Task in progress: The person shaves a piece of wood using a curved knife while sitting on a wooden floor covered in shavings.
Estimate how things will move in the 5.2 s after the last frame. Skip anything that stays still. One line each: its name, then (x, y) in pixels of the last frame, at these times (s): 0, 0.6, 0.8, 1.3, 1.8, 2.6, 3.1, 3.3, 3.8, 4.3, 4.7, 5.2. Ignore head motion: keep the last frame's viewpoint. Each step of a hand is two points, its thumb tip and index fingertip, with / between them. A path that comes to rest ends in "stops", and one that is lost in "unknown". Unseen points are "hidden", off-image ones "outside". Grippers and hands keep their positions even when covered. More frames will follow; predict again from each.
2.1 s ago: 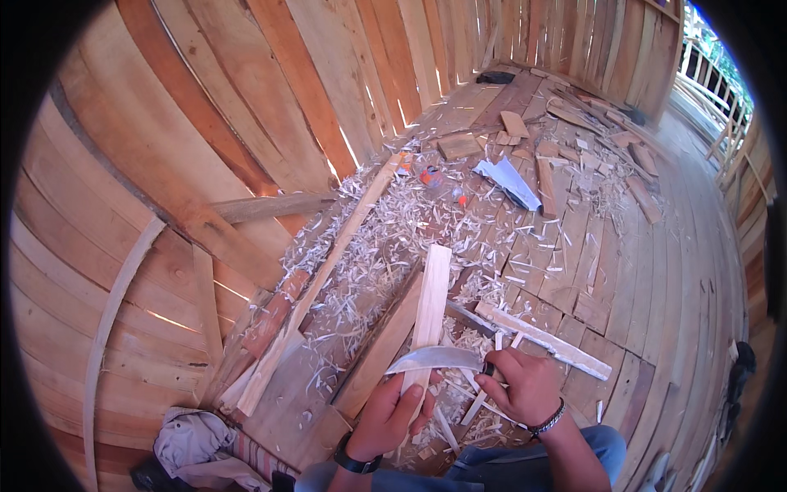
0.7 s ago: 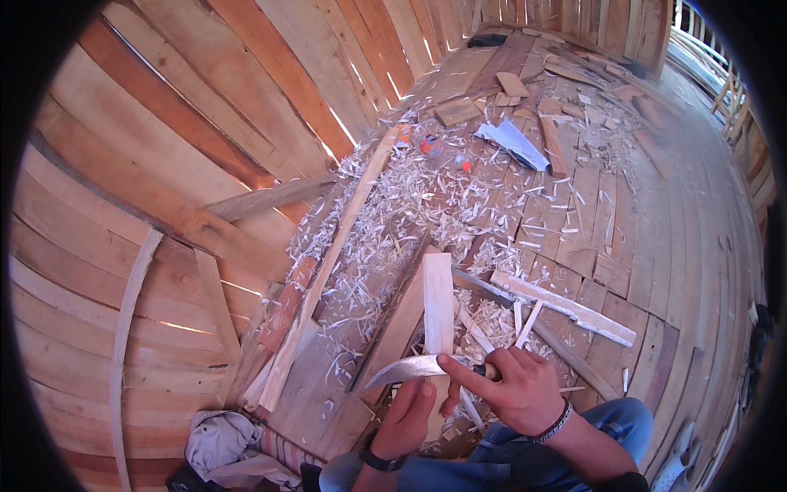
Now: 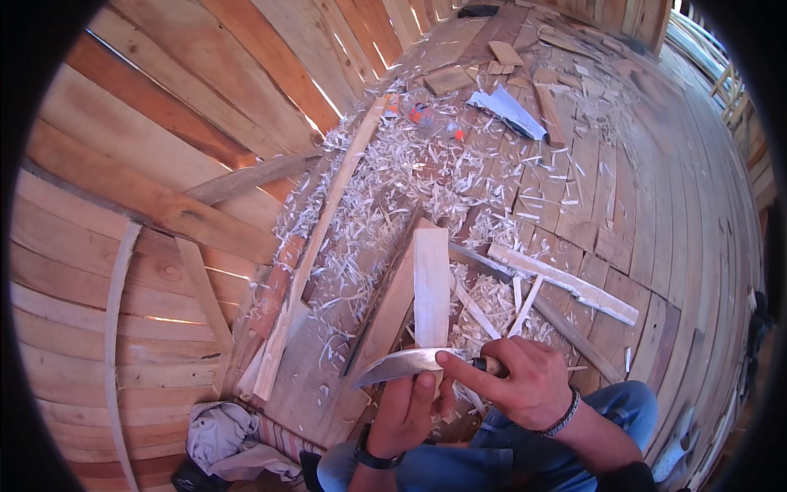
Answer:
curved steel knife: (421, 359) (420, 357) (419, 357) (418, 359) (419, 362) (424, 357) (445, 308) (453, 298) (459, 288) (450, 295) (456, 281) (450, 292)
pale carved wood piece: (432, 322) (430, 322) (422, 320) (421, 322) (421, 324) (425, 323) (438, 335) (441, 332) (446, 332) (444, 334) (451, 329) (446, 334)
left hand: (432, 369)/(446, 370) (433, 366)/(448, 370) (426, 368)/(441, 363) (427, 367)/(437, 366) (431, 374)/(442, 372) (432, 367)/(444, 380) (443, 365)/(448, 333) (441, 364)/(447, 333) (447, 366)/(455, 335) (449, 359)/(458, 333) (456, 357)/(458, 332) (453, 354)/(456, 331)
right hand: (485, 386)/(445, 356) (490, 384)/(448, 354) (492, 383)/(449, 356) (487, 384)/(446, 359) (488, 386)/(449, 359) (493, 379)/(453, 355) (498, 351)/(469, 314) (503, 342)/(477, 305) (504, 323)/(489, 293) (496, 329)/(474, 302) (496, 321)/(474, 291) (488, 322)/(473, 293)

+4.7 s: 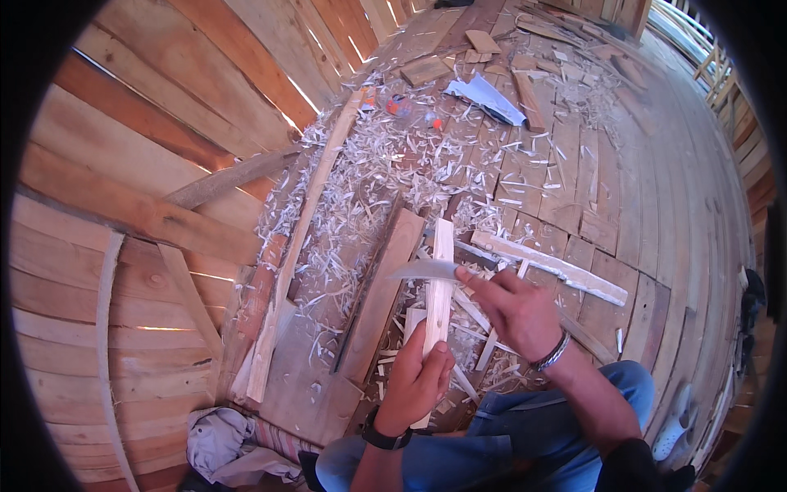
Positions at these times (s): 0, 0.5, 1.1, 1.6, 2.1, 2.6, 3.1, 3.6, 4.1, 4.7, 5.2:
curved steel knife: (439, 269) (434, 281) (442, 267) (437, 269) (434, 272) (445, 254) (431, 284) (431, 283) (438, 258) (491, 210) (440, 297)
pale carved wood piece: (438, 319) (432, 323) (438, 318) (434, 321) (432, 324) (433, 325) (430, 326) (432, 326) (431, 325) (430, 321) (421, 322)
left hand: (444, 346)/(445, 321) (441, 344)/(443, 321) (443, 345)/(443, 323) (441, 343)/(444, 327) (440, 341)/(444, 327) (443, 347)/(447, 333) (437, 346)/(444, 328) (441, 348)/(443, 330) (441, 343)/(443, 324) (433, 346)/(443, 322) (424, 344)/(430, 318)
right hand: (483, 308)/(458, 278) (475, 309)/(457, 281) (480, 290)/(463, 262) (474, 297)/(456, 270) (476, 302)/(454, 272) (480, 293)/(465, 267) (473, 302)/(456, 273) (470, 310)/(454, 284) (475, 285)/(460, 259) (509, 251)/(504, 228) (476, 318)/(489, 295)

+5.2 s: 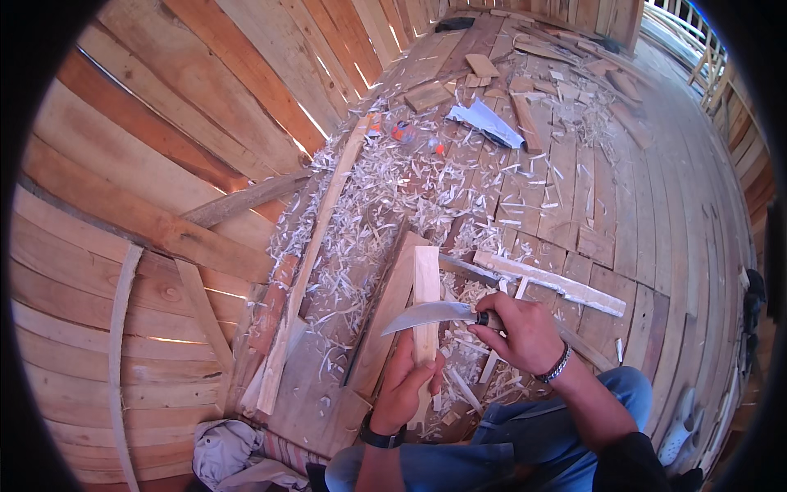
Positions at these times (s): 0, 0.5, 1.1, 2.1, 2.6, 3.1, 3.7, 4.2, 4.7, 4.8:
curved steel knife: (443, 311) (429, 335) (435, 345) (436, 357) (439, 356) (438, 358) (439, 357) (451, 308) (435, 300) (425, 313)
pale carved wood piece: (425, 335) (424, 316) (428, 322) (436, 334) (441, 333) (445, 334) (440, 333) (430, 344) (427, 345) (423, 346)
left hand: (429, 354)/(434, 331) (426, 350)/(437, 342) (429, 357)/(438, 345) (436, 365)/(447, 369) (436, 365)/(451, 369) (440, 365)/(451, 380) (438, 365)/(451, 369) (436, 361)/(436, 328) (430, 363)/(428, 319) (428, 362)/(429, 320)
right hand: (475, 330)/(487, 309) (456, 351)/(469, 331) (452, 360)/(464, 314) (461, 374)/(457, 315) (464, 371)/(465, 306) (463, 373)/(467, 309) (462, 371)/(472, 312) (477, 323)/(490, 290) (475, 329)/(456, 297) (468, 341)/(447, 310)

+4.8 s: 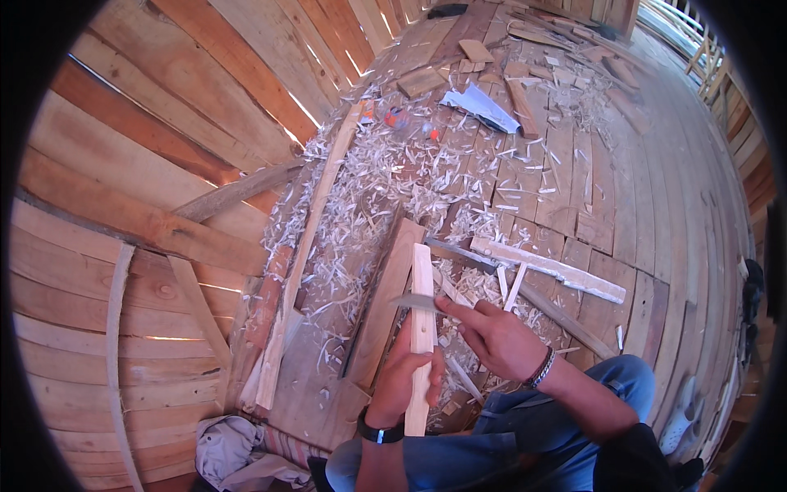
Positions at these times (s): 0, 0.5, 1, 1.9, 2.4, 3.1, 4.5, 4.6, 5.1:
curved steel knife: (423, 301) (423, 299) (435, 281) (422, 306) (420, 315) (422, 312) (422, 315) (428, 297) (432, 287)
right hand: (468, 329)/(446, 297) (462, 329)/(442, 300) (466, 314)/(449, 284) (461, 331)/(441, 304) (461, 340)/(438, 311) (461, 332)/(440, 305) (468, 333)/(444, 303) (470, 328)/(446, 297) (470, 320)/(449, 288)

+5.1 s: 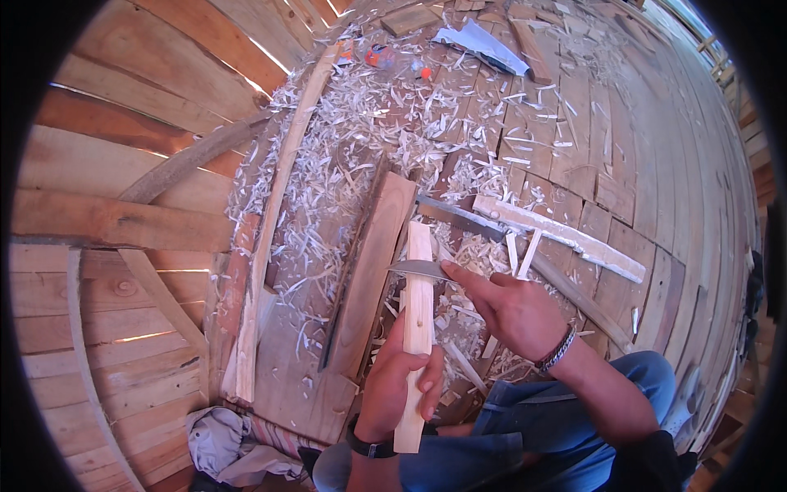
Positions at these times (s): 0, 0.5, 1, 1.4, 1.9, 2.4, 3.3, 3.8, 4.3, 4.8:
curved steel knife: (427, 268) (425, 269) (421, 289) (426, 269) (433, 257) (431, 255) (427, 264) (427, 263) (412, 296) (410, 301)
right hand: (475, 311)/(449, 270) (473, 312)/(447, 276) (474, 320)/(448, 285) (478, 311)/(451, 276) (482, 301)/(457, 261) (481, 297)/(456, 258) (477, 306)/(452, 268) (474, 306)/(449, 270) (472, 323)/(439, 283) (472, 323)/(440, 283)

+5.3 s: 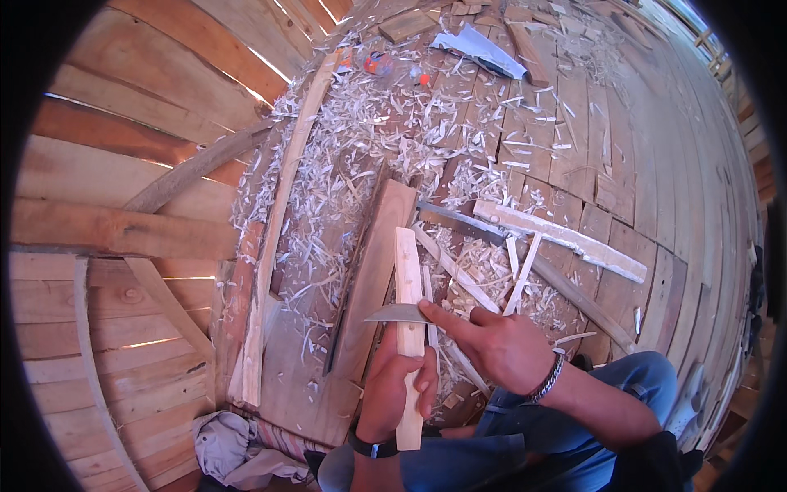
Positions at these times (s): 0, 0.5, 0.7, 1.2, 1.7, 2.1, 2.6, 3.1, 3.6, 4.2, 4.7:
curved steel knife: (407, 312) (425, 302) (431, 307) (427, 317) (423, 325) (424, 321) (426, 321) (433, 299) (434, 298) (435, 294) (444, 268)
pale carved wood piece: (411, 338) (412, 327) (415, 328) (421, 302) (421, 304) (421, 301) (423, 300) (425, 325) (426, 323) (427, 325) (434, 326)
left hand: (420, 359)/(424, 305) (413, 340)/(419, 303) (417, 337)/(422, 306) (426, 336)/(443, 328) (423, 334)/(440, 351) (426, 329)/(441, 347) (429, 329)/(442, 358) (432, 333)/(446, 321) (433, 336)/(444, 312) (434, 338)/(437, 303) (439, 339)/(440, 303)
right hand: (472, 335)/(432, 297) (459, 323)/(461, 277) (461, 322)/(481, 303) (450, 335)/(482, 317) (447, 339)/(481, 322) (448, 337)/(484, 322) (451, 334)/(487, 316) (458, 318)/(490, 307) (457, 317)/(486, 309) (455, 315)/(484, 308) (471, 285)/(500, 282)

